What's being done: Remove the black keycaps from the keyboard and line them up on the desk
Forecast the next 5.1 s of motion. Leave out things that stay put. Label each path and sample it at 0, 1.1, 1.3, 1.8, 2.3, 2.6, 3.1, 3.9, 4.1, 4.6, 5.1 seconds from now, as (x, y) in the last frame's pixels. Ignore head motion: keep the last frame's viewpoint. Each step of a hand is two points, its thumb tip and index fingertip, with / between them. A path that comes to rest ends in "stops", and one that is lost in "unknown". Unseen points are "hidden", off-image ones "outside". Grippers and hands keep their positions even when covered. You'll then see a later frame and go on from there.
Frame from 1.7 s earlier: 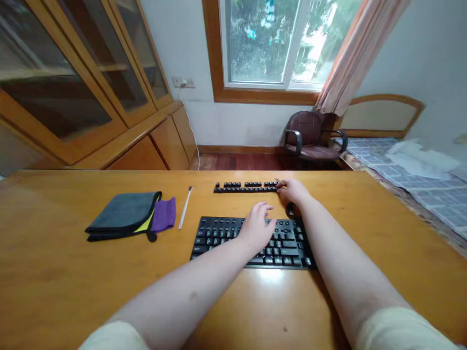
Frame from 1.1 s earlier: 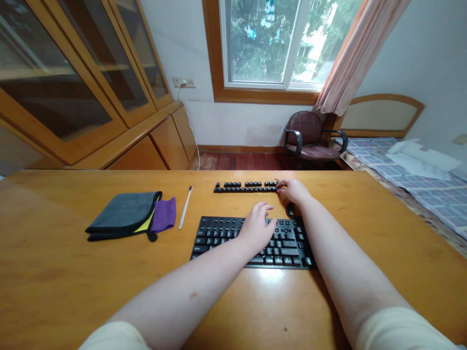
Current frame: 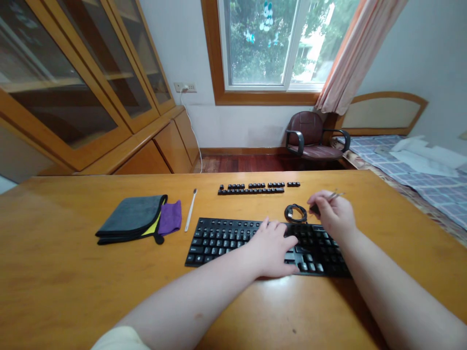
keycap puller: (328, 199) (300, 222) (300, 227) (312, 217) (314, 218) (311, 216) (307, 217) (305, 222) (306, 225) (305, 224) (306, 216)
small black keycap: hidden hidden hidden hidden (291, 228) (288, 226) (287, 228) (287, 221) (287, 220) (287, 220) (293, 213)
left hand: (300, 272)/(297, 244) (312, 277)/(312, 240) (311, 273)/(310, 241) (311, 273)/(309, 240) (293, 236)/(293, 224) (290, 231)/(291, 225) (292, 234)/(291, 226) (285, 223)/(288, 218) (283, 221)/(285, 218) (278, 219)/(281, 216) (281, 222)/(280, 211)
right hand: (316, 196)/(310, 205) (287, 228)/(288, 231) (288, 230)/(288, 233) (296, 212)/(295, 224) (300, 217)/(296, 223) (298, 216)/(294, 222) (293, 219)/(291, 224) (292, 223)/(288, 224) (291, 225)/(288, 228) (294, 222)/(291, 223) (292, 217)/(289, 212)

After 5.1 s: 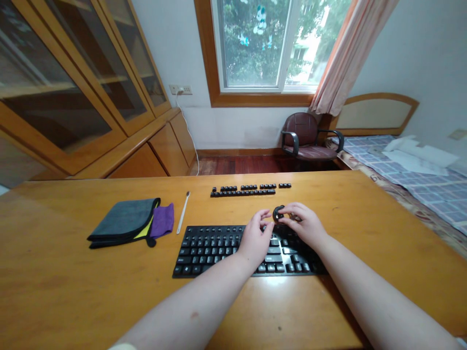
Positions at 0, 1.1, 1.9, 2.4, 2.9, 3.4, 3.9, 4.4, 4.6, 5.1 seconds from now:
keycap puller: (294, 218) (292, 193) (290, 192) (291, 192) (290, 192) (292, 190) (310, 219) (296, 221) (296, 230) (307, 218)
small black keycap: (280, 215) (283, 194) stops
left hand: (271, 223)/(270, 212) (273, 228)/(279, 227) (273, 229)/(280, 228) (274, 230)/(280, 228) (274, 229)/(280, 228) (274, 230)/(281, 228) (298, 265)/(300, 241) stops
right hand: (281, 219)/(278, 213) (286, 194)/(286, 195) (286, 194)/(283, 192) (286, 194)/(283, 192) (285, 194)/(283, 192) (287, 190)/(286, 190) (298, 215)/(295, 228) (284, 220)/(286, 232) (281, 231)/(285, 237) (295, 213)/(295, 226)

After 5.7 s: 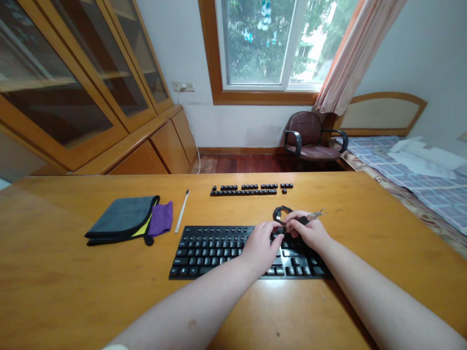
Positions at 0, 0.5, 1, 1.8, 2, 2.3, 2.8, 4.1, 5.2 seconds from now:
keycap puller: (302, 221) (299, 223) (297, 228) (294, 233) (301, 218) (305, 189) (298, 193) stops
small black keycap: (278, 230) (277, 234) (275, 236) (279, 231) (288, 213) (298, 190) (290, 193) stops
left hand: (281, 236)/(283, 227) (283, 239)/(285, 230) (282, 236)/(284, 230) (272, 228)/(274, 216) (276, 230)/(274, 214) (277, 231)/(277, 218) (279, 233)/(280, 220) stops
right hand: (288, 220)/(285, 223) (284, 226)/(285, 231) (281, 232)/(282, 237) (278, 238)/(275, 229) (290, 218)/(287, 211) (297, 193)/(297, 191) (291, 194)/(291, 190) stops

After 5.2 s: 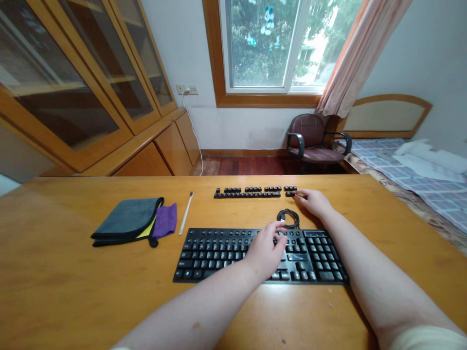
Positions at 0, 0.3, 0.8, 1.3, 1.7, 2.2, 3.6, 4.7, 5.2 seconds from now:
keycap puller: (301, 195) (301, 195) (330, 195) (315, 227) (314, 225) (313, 224) (313, 228) (319, 224) (310, 230)
small black keycap: hidden hidden hidden (301, 238) (301, 238) (301, 238) (301, 238) (291, 236) (285, 232)
left hand: (284, 237)/(286, 225) (284, 238)/(286, 226) (297, 256)/(303, 250) (304, 273)/(307, 250) unknown
right hand: (297, 196)/(294, 194) (297, 196)/(294, 193) (330, 187)/(316, 193) (303, 220)/(303, 231) (303, 218)/(301, 231) (302, 215)/(300, 230) (299, 229)/(301, 238) (308, 214)/(300, 225) (295, 225)/(292, 231)

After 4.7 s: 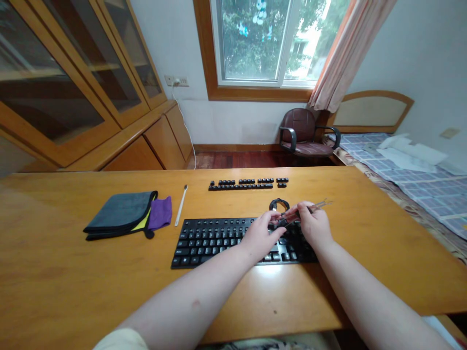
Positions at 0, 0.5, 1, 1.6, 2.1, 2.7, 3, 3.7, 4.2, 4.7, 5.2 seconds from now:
keycap puller: (306, 210) (299, 216) (296, 218) (302, 212) (299, 212) (295, 209) (309, 172) (297, 184) (296, 184) (313, 178) (314, 210)
small black keycap: (282, 223) (276, 219) (275, 218) (275, 217) (281, 203) (284, 204) (299, 176) (289, 185) stops
left hand: (283, 230)/(281, 216) (279, 224)/(279, 219) (278, 222)/(280, 217) (273, 223)/(279, 210) (273, 218)/(276, 212) (273, 218)/(275, 209) (274, 218)/(276, 211) (275, 220)/(278, 215) (276, 220)/(278, 215) (280, 228)/(284, 223) (288, 242)/(291, 231)
right hand: (297, 201)/(290, 212) (286, 212)/(283, 217) (283, 215)/(279, 219) (293, 208)/(283, 216) (287, 210)/(280, 207) (287, 205)/(283, 200) (300, 179)/(300, 176) (292, 186)/(290, 184) (291, 186)/(289, 184) (309, 174)/(302, 177) (302, 208)/(302, 220)

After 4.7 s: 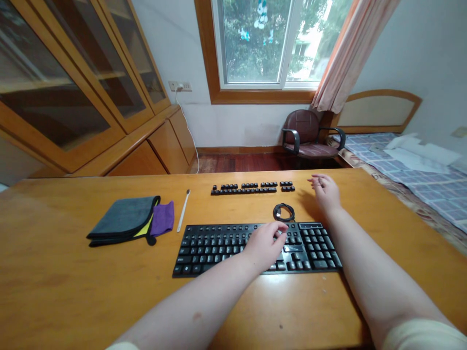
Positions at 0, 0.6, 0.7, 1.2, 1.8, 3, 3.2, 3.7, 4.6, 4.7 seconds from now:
keycap puller: (319, 182) (321, 216) (319, 218) (317, 217) (317, 217) (312, 223) (312, 223) (327, 216) (306, 229) (306, 229)
small black keycap: hidden (305, 231) (305, 231) (305, 231) (305, 231) (305, 231) (305, 231) (304, 227) (279, 231) (278, 233)
left hand: (285, 235)/(290, 230) (294, 250)/(296, 239) (294, 250)/(296, 239) (294, 251)/(295, 239) (294, 251)/(294, 240) (295, 253)/(296, 237) (295, 253)/(296, 237) (293, 249)/(295, 234) (288, 235)/(287, 224) (289, 235)/(287, 227)
right hand: (314, 178)/(307, 181) (308, 214)/(308, 226) (305, 215)/(307, 227) (304, 216)/(306, 227) (307, 216)/(306, 226) (297, 221)/(302, 227) (297, 221)/(301, 227) (310, 212)/(309, 221) (291, 226)/(288, 228) (291, 227)/(289, 230)

